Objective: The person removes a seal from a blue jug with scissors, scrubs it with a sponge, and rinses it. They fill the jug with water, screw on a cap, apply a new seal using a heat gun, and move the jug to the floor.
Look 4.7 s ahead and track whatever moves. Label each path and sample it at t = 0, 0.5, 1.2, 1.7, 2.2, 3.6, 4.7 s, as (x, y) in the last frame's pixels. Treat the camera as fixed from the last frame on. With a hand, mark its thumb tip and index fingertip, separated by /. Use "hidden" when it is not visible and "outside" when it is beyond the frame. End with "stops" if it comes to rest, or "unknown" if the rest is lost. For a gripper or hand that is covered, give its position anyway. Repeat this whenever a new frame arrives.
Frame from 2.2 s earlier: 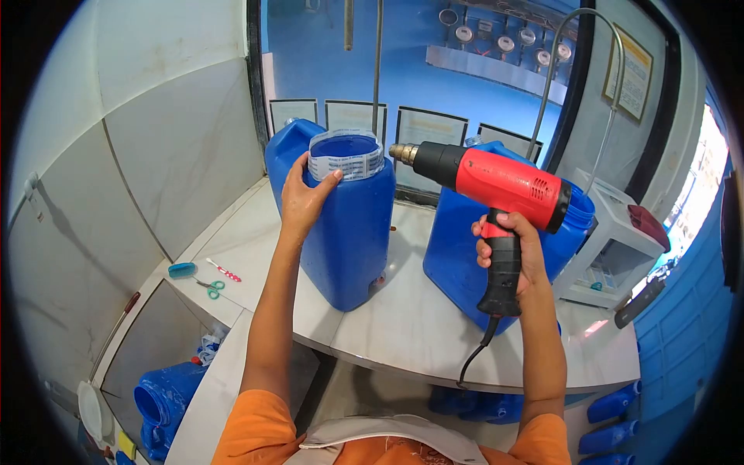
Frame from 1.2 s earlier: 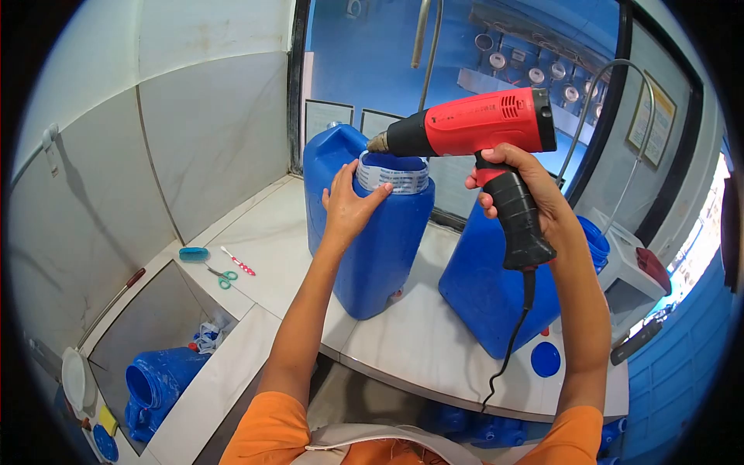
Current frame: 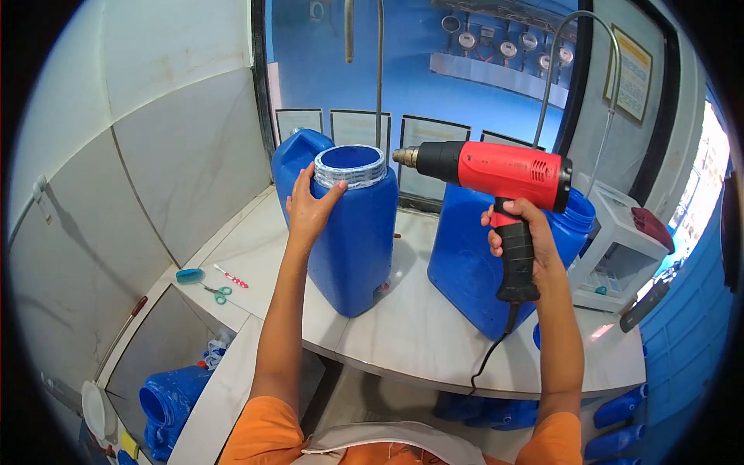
red and black heat gun: (507, 184) (479, 263) (353, 275) (494, 220) (453, 117) (453, 276) (527, 255)
left hand: (343, 181)/(314, 161) (312, 179)/(300, 164) (257, 201)/(275, 183) (335, 168)/(315, 160) (272, 166)/(271, 154) (266, 162)/(285, 146) (322, 116)/(327, 113)
right hand: (509, 200)/(494, 211) (462, 298)/(454, 283) (348, 328)/(341, 303) (489, 244)/(477, 246) (455, 128)/(452, 138) (442, 311)/(427, 301) (513, 296)/(501, 282)

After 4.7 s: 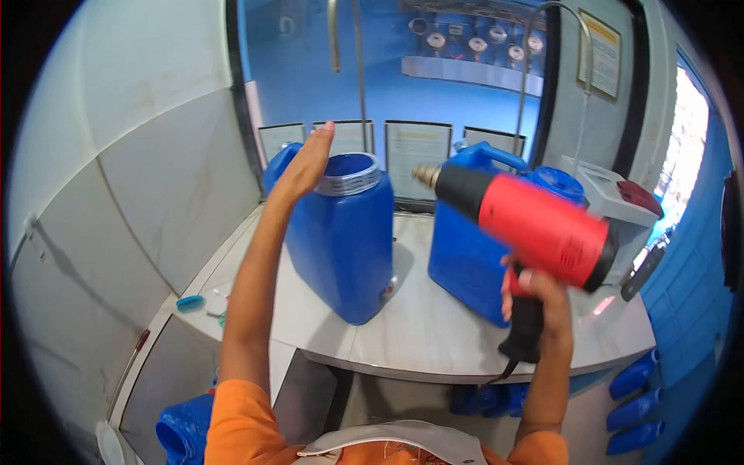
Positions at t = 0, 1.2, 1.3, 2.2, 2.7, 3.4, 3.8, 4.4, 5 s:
red and black heat gun: (531, 232) (606, 179) (606, 178) (611, 183) stops
round blue screw cap: (554, 315) (554, 315) (556, 314) (516, 338) (476, 294) (549, 181) stops
left hand: (316, 126)/(318, 124) (575, 326)/(577, 317) (573, 328)/(573, 318) (520, 319)/(520, 321) (493, 289)/(484, 286) (590, 187)/(566, 170) (578, 183)/(565, 170) (549, 168)/(516, 156) (559, 175)/(529, 168)
right hand: (524, 272)/(509, 263) (617, 187)/(616, 178) (616, 185)/(615, 175) (523, 257)/(518, 240) (523, 250)/(520, 236) (573, 167)/(556, 163) (575, 172)/(558, 164) (591, 165)/(574, 176) (575, 161)/(561, 163)

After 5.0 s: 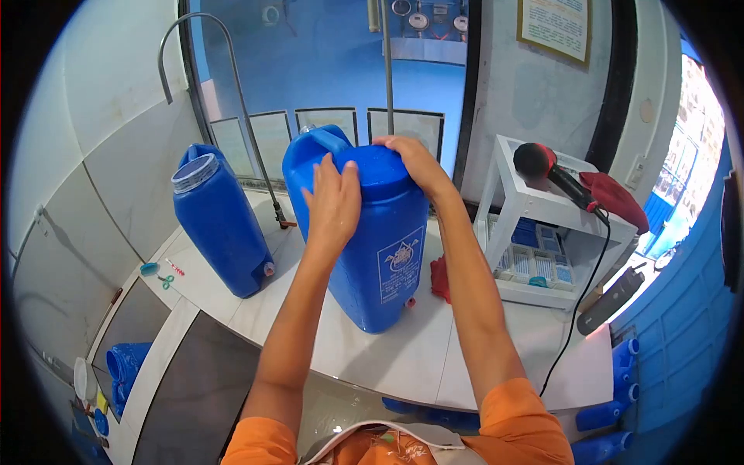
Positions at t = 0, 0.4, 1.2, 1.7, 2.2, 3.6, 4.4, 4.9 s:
printed plastic shrink seal band: hidden hidden hidden hidden (553, 252) (367, 183) stops
left hand: (343, 158)/(329, 152) (335, 165)/(342, 152) (433, 295)/(436, 269) (458, 316)/(471, 300) (521, 265)/(524, 256) (318, 152)/(321, 146) (320, 162)/(329, 152) (325, 187)/(321, 168)
right hand: (399, 134)/(387, 139) (398, 156)/(389, 148) (504, 264)/(503, 262) (499, 249)/(499, 245) (543, 258)/(543, 250) (412, 143)/(394, 137) (390, 136)/(376, 126) (399, 111)/(380, 115)

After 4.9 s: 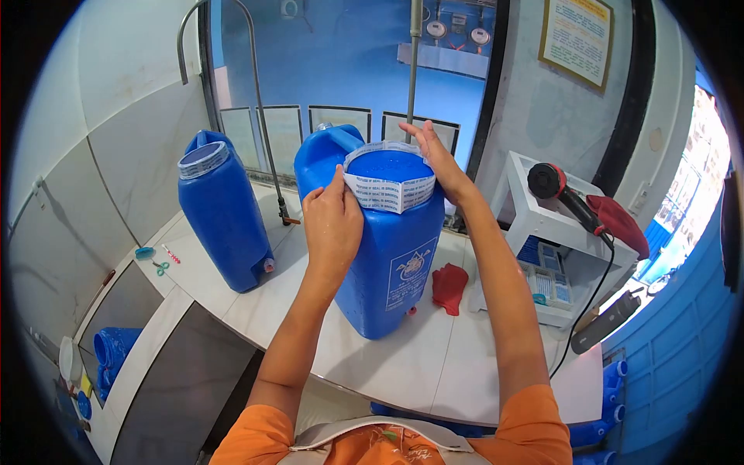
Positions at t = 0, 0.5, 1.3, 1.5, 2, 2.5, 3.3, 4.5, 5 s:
red and black heat gun: (560, 191) (560, 191) (560, 191) (560, 191) (560, 191) (556, 186) (620, 192) (569, 201) (522, 138)
printed plastic shrink seal band: (391, 189) (391, 188) (395, 189) (394, 189) (398, 191) (407, 193) (392, 189) stops
left hand: (346, 188)/(342, 168) (342, 179)/(346, 167) (353, 172)/(338, 158) (362, 180)/(340, 154) (380, 199)/(348, 154) (401, 154)/(401, 128) (380, 199)/(337, 160) (375, 199)/(335, 161) (374, 199)/(330, 161)
right hand: (428, 119)/(404, 121) (440, 119)/(404, 119) (443, 134)/(405, 138) (459, 145)/(427, 135) (441, 191)/(435, 140) (567, 185)/(569, 171) (614, 215)/(610, 216) (581, 236)/(560, 240) (529, 168)/(517, 178)

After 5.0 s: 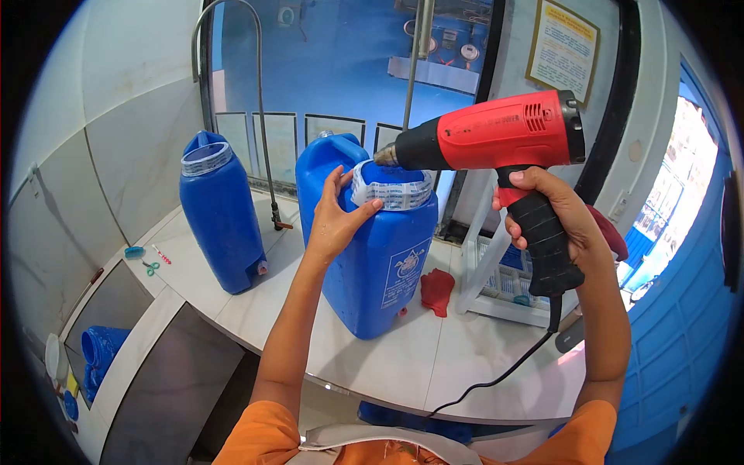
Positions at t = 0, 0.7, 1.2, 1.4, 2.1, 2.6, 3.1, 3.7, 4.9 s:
red and black heat gun: (509, 149) (566, 207) (546, 278) (501, 320) (380, 323) (475, 357) (542, 183) (395, 351) (533, 292)
left hand: (380, 199)/(338, 164) (382, 201)/(343, 168) (373, 196)/(345, 168) (346, 190)/(333, 167) (267, 205)/(295, 193) (338, 189)/(350, 175) (316, 171)/(333, 161) (237, 199)/(268, 183) (332, 177)/(352, 169)
right hand: (516, 171)/(506, 180) (579, 240)/(555, 239) (541, 323)/(523, 314) (478, 366)/(474, 344) (341, 362)/(356, 341) (427, 394)/(436, 374) (552, 200)/(536, 208) (360, 359)/(377, 334) (499, 345)/(494, 327)

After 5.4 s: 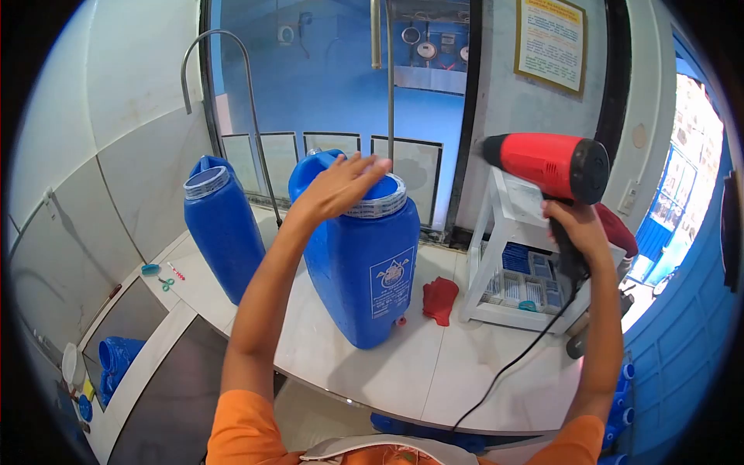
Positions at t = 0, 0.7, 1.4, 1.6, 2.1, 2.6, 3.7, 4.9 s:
red and black heat gun: (550, 174) (538, 200) (547, 203) (547, 203) (547, 203) (547, 203) (547, 203) hidden
blue jug with white logo: (358, 253) (358, 253) (356, 254) (355, 253) (349, 321) outside outside (594, 463)
round blue screw cap: (377, 187) (377, 187) (387, 196) (376, 197) (331, 262) outside outside (615, 451)
printed plastic shrink seal band: (377, 205) (377, 205) (379, 217) (366, 216) (334, 292) outside outside (611, 453)
left hand: (374, 160)/(369, 146) (402, 204)/(396, 173) (335, 176)/(343, 165) (338, 180)/(347, 164) (319, 235)/(311, 219) outside outside outside
right hand: (546, 203)/(547, 202) (549, 210)/(552, 183) (413, 290)/(403, 283) (406, 296)/(393, 290) (401, 378)/(379, 366) outside unknown

